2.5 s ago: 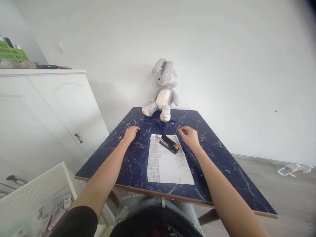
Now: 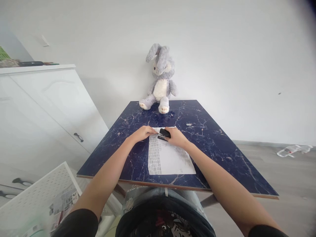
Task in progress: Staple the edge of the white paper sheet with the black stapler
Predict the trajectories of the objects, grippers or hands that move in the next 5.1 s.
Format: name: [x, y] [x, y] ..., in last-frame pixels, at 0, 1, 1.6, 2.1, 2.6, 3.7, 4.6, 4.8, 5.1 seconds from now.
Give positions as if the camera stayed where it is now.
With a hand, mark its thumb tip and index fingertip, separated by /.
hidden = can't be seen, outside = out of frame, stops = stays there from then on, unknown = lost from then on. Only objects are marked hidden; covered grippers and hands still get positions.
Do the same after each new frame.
black stapler: [165, 135] [163, 137] [189, 144] [156, 137] [140, 137] [163, 139] [163, 139] [162, 139] [160, 138]
white printed paper sheet: [169, 153] [170, 155] [193, 160] [157, 151] [142, 150] [168, 154] stops
left hand: [155, 134]/[158, 135] [151, 126]/[150, 127] [147, 124]/[145, 128] [113, 118]/[113, 124] [112, 116]/[116, 123] [151, 123]/[156, 127] [145, 120]/[153, 126] stops
right hand: [166, 138]/[165, 135] [165, 140]/[164, 138] [187, 129]/[188, 124] [151, 127]/[151, 123] [137, 135]/[134, 134] [166, 143]/[160, 138] [169, 143]/[163, 140] [170, 144]/[163, 140] [162, 143]/[160, 138]

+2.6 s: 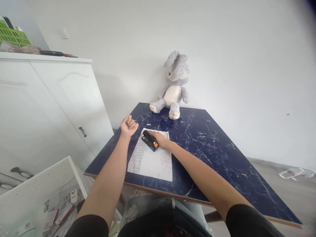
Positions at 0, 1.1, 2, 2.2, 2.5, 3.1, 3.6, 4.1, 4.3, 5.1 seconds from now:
black stapler: [150, 140] [175, 146] [176, 146] [175, 146] [172, 144] [169, 136] [169, 136] [171, 139] [175, 143] [177, 144]
white printed paper sheet: [152, 155] [179, 163] stops
small strip of staples: [149, 124] [149, 124] [149, 124] [149, 124] [149, 124] [149, 124] [149, 124] [149, 124] [149, 124] [204, 132]
left hand: [127, 115]/[130, 123] [164, 128]/[168, 133] [159, 124]/[166, 131] [160, 124]/[166, 131] [160, 124]/[165, 130] [171, 132]/[169, 133] [169, 130]/[168, 134] [160, 125]/[160, 126] [167, 127]/[167, 126] [151, 125]/[151, 122]
right hand: [149, 138]/[146, 137] [182, 151]/[174, 144] [186, 152]/[178, 147] [186, 152]/[177, 147] [177, 151]/[174, 145] [176, 140]/[168, 136] [174, 141]/[168, 136] [179, 145]/[172, 140] [175, 144]/[173, 136] [208, 133]/[205, 133]

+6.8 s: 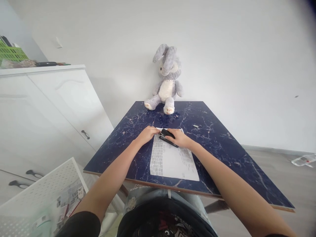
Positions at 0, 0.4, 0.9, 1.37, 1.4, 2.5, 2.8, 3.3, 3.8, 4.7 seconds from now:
black stapler: [168, 137] [168, 137] [168, 138] [168, 137] [168, 137] [194, 132] [189, 136] [183, 139] [178, 141] [180, 141]
white printed paper sheet: [173, 155] [173, 155] [173, 155] [174, 155] [176, 154] [166, 146] [165, 146] [158, 142] stops
left hand: [158, 132]/[162, 134] [158, 133]/[162, 135] [158, 133]/[162, 134] [157, 134]/[160, 134] [156, 134]/[159, 134] [164, 141]/[165, 133] [171, 145]/[175, 137] [173, 152]/[176, 140] stops
right hand: [166, 137]/[166, 136] [166, 137]/[166, 136] [166, 137]/[166, 136] [166, 136]/[165, 135] [167, 136]/[165, 135] [192, 131]/[189, 129] [186, 136]/[182, 134] [181, 143]/[176, 140] [170, 133]/[171, 139] [178, 147]/[178, 144]

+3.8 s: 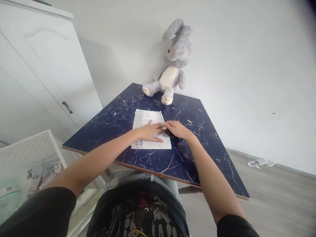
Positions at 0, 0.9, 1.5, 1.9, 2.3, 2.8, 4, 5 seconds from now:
black stapler: [170, 132] [172, 132] [148, 121] [175, 134] [185, 140] [170, 134] [163, 135] [161, 132]
white printed paper sheet: [151, 130] [151, 130] [149, 131] [173, 144] [183, 147] [167, 142] [162, 141] [162, 141]
left hand: [163, 142]/[169, 132] [163, 143]/[168, 131] [142, 104]/[144, 110] [141, 105]/[143, 111] [141, 105]/[138, 111] [104, 94]/[107, 104] [147, 109]/[150, 111] [150, 113]/[153, 116]
right hand: [165, 122]/[165, 129] [170, 137]/[171, 134] [148, 123]/[150, 121] [173, 137]/[175, 135] [192, 126]/[192, 123] [166, 119]/[167, 115] [164, 120]/[163, 124] [169, 139]/[163, 133]

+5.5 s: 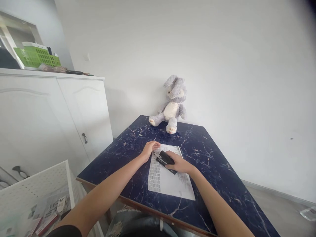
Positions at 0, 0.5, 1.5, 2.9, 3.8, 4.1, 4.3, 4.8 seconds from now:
black stapler: [167, 162] [164, 152] [169, 160] [171, 159] [166, 155] stops
left hand: [157, 142]/[160, 145] [159, 142]/[162, 146] [157, 140]/[157, 146] [139, 138]/[142, 134] [161, 151]/[161, 151] stops
right hand: [169, 167]/[165, 159] [169, 155]/[161, 149] [167, 151]/[168, 146] [191, 146]/[191, 145] [166, 158]/[168, 155] stops

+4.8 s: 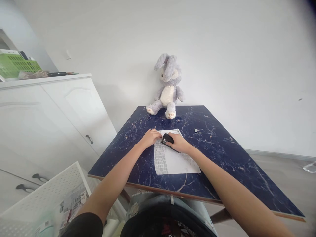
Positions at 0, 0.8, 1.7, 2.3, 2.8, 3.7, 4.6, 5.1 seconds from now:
black stapler: [169, 140] [173, 142] [197, 151] [190, 155] [186, 154] [159, 137] [200, 150] [145, 140]
white printed paper sheet: [174, 153] [174, 154] [171, 150] [169, 150] [169, 150] [167, 152] [200, 160] [147, 154]
left hand: [161, 138]/[163, 138] [165, 139]/[163, 137] [176, 160]/[184, 151] [171, 159]/[179, 152] [172, 160]/[177, 148] [151, 127]/[152, 130] [116, 122]/[116, 130] [106, 126]/[109, 133]
right hand: [166, 143]/[168, 141] [170, 143]/[172, 141] [189, 154]/[193, 153] [183, 142]/[183, 148] [180, 146]/[182, 147] [157, 136]/[159, 133] [194, 140]/[191, 135] [144, 133]/[144, 128]

